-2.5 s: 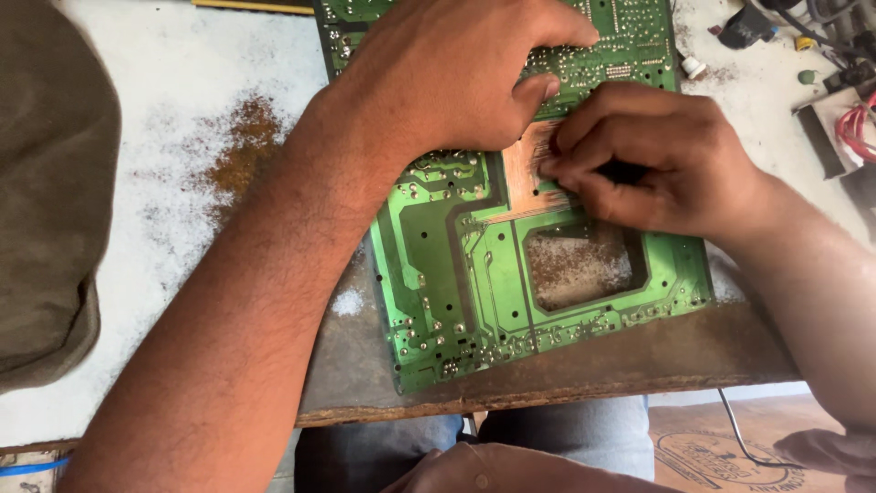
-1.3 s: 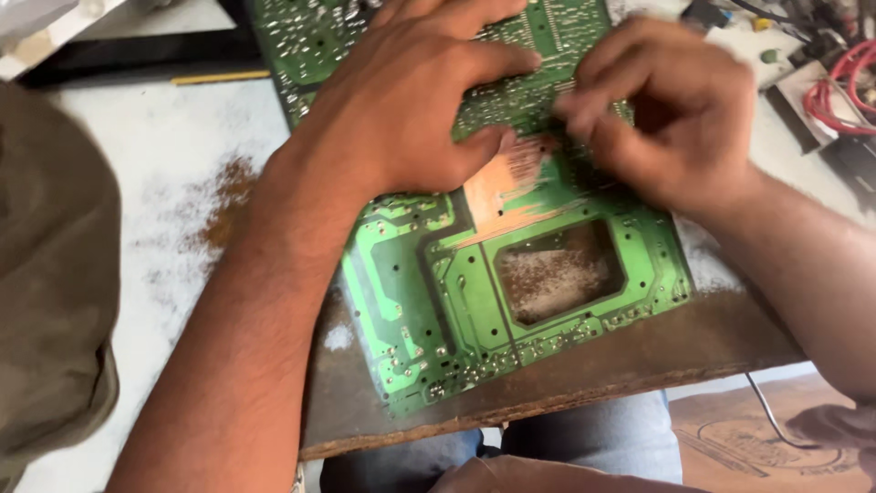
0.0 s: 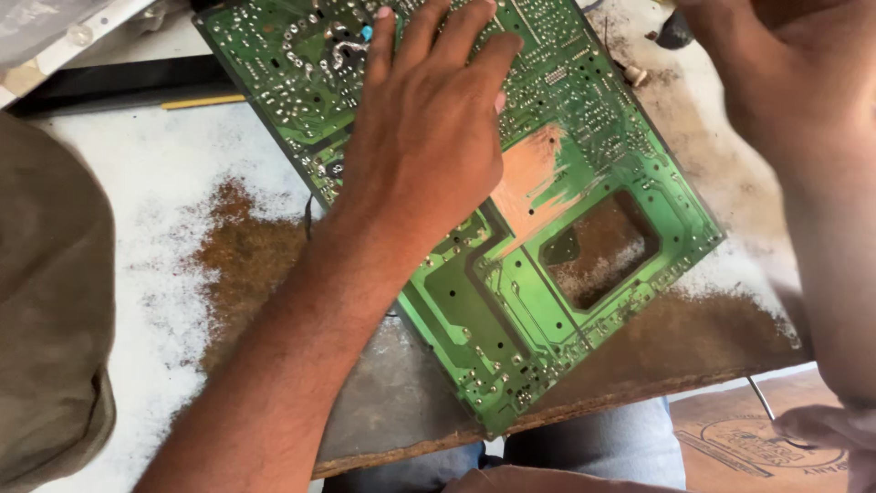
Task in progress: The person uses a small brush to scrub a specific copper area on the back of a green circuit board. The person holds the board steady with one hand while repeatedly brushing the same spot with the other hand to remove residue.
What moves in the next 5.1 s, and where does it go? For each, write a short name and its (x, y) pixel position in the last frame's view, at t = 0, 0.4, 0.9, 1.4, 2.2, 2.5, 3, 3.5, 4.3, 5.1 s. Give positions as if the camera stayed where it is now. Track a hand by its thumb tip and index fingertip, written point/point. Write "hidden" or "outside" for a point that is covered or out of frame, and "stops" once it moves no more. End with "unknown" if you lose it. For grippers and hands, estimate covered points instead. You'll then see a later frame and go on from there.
small thin metal brush tool: hidden (546, 183) (542, 181) (544, 172) (533, 205) stops
right hand: (649, 28)/(651, 18) (566, 194)/(555, 180) (561, 194)/(560, 186) (565, 187)/(557, 183) (556, 196)/(550, 180) (553, 204)/(547, 191) (547, 200)/(544, 190) (549, 195)/(544, 182) (551, 202)/(541, 189) (551, 201)/(543, 190)

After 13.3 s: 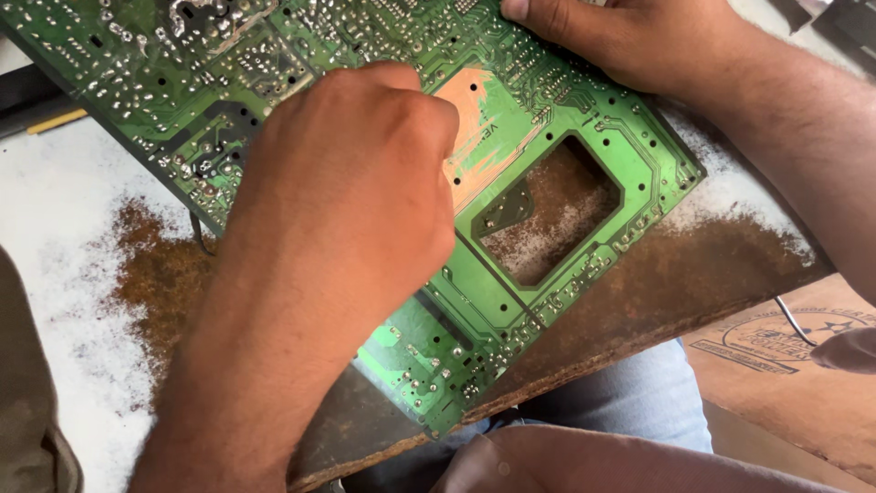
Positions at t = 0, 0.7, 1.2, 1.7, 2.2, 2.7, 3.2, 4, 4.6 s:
green circuit board: hidden (377, 94) (364, 106) (353, 95) (375, 82) (378, 83) stops
small thin metal brush tool: hidden hidden (356, 92) (420, 159) hidden hidden hidden hidden hidden
left hand: (421, 176)/(425, 178) (423, 176)/(421, 176) (398, 100)/(377, 91) (438, 170)/(411, 158) (435, 208)/(429, 172) (442, 190)/(430, 181) (445, 197)/(437, 165) (434, 199)/(437, 167) (437, 217)/(443, 185)

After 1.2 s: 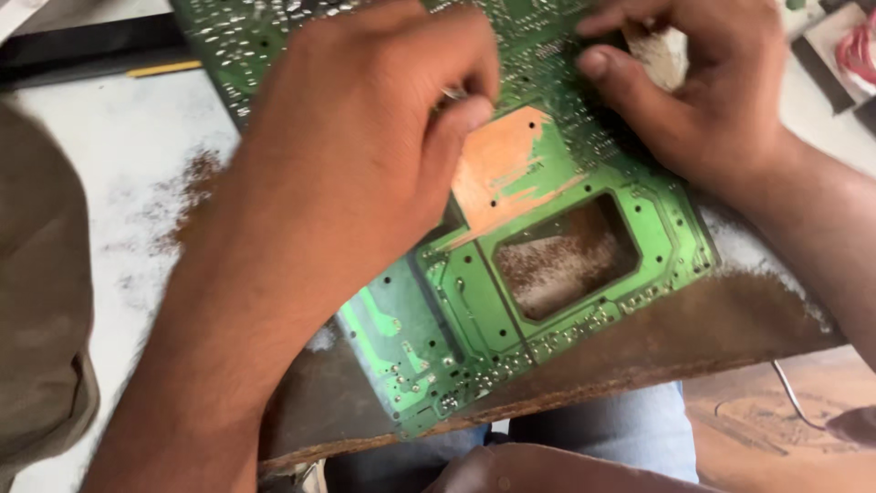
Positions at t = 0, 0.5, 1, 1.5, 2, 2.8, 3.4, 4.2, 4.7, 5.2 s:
green circuit board: (438, 112) (436, 100) (458, 93) (461, 95) stops
small thin metal brush tool: (454, 95) (487, 168) hidden hidden hidden hidden hidden hidden hidden hidden
left hand: (487, 111)/(473, 98) (499, 181)/(479, 165) (484, 216)/(488, 182) (493, 202)/(485, 191) (493, 209)/(496, 179) (483, 209)/(496, 180) (481, 226)/(495, 198) (480, 227)/(498, 194) (485, 208)/(497, 177) (486, 208)/(497, 179)
right hand: (593, 70)/(600, 51) (561, 113)/(563, 87) (564, 125)/(556, 100) stops

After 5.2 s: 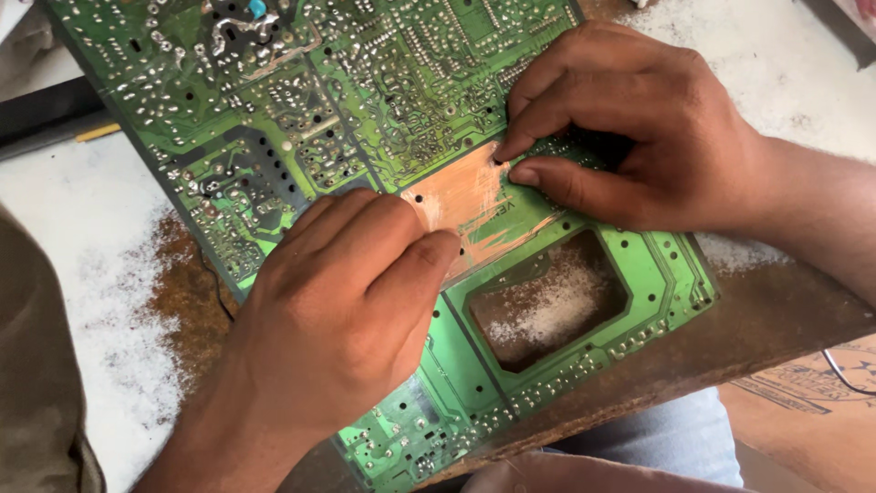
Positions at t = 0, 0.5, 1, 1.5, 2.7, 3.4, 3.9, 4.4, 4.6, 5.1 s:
left hand: (438, 280)/(446, 251) (445, 287)/(454, 259) (436, 286)/(448, 258) (460, 262)/(456, 245) (458, 257)/(461, 250) (458, 259)/(462, 252) (450, 264)/(445, 261) (446, 268)/(444, 260) (447, 263)/(445, 254) (449, 272)/(453, 254)
right hand: (527, 175)/(519, 151) (525, 176)/(521, 153) (524, 175)/(520, 152) (528, 174)/(521, 152) (529, 173)/(521, 149) (527, 176)/(520, 151) (532, 182)/(518, 157) (539, 187)/(519, 156) stops

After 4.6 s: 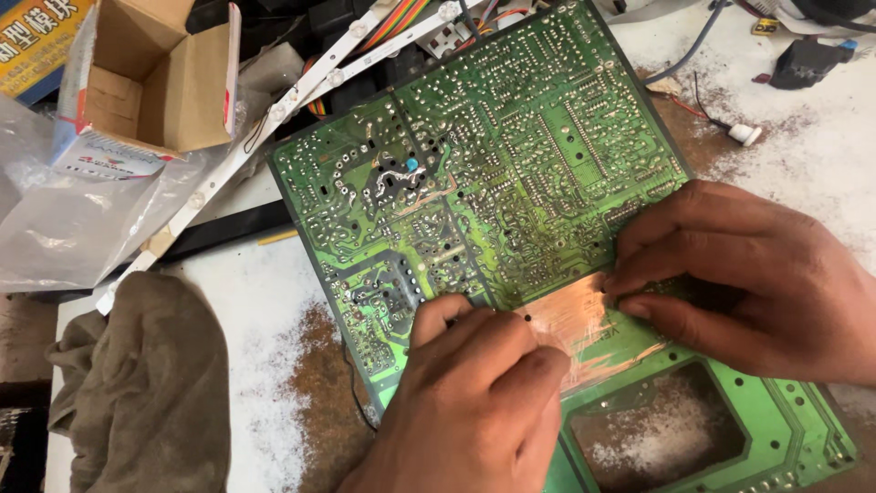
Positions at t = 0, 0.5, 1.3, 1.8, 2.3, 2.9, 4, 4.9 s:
green circuit board: (520, 271) (518, 273) (522, 274) (522, 275) (523, 276) (520, 275) (507, 279) (499, 314)
left hand: (553, 378)/(553, 372) (553, 384)/(558, 371) (556, 387)/(563, 367) (554, 384)/(561, 364) (556, 386)/(561, 373) (552, 392)/(561, 372) (529, 313)/(538, 303) (456, 269)/(504, 214)
right hand: (639, 311)/(618, 284) (638, 313)/(621, 285) (636, 313)/(623, 290) (637, 311)/(627, 288) (635, 316)/(625, 289) (637, 315)/(623, 289) (656, 276)/(653, 248) (573, 318)/(553, 311)

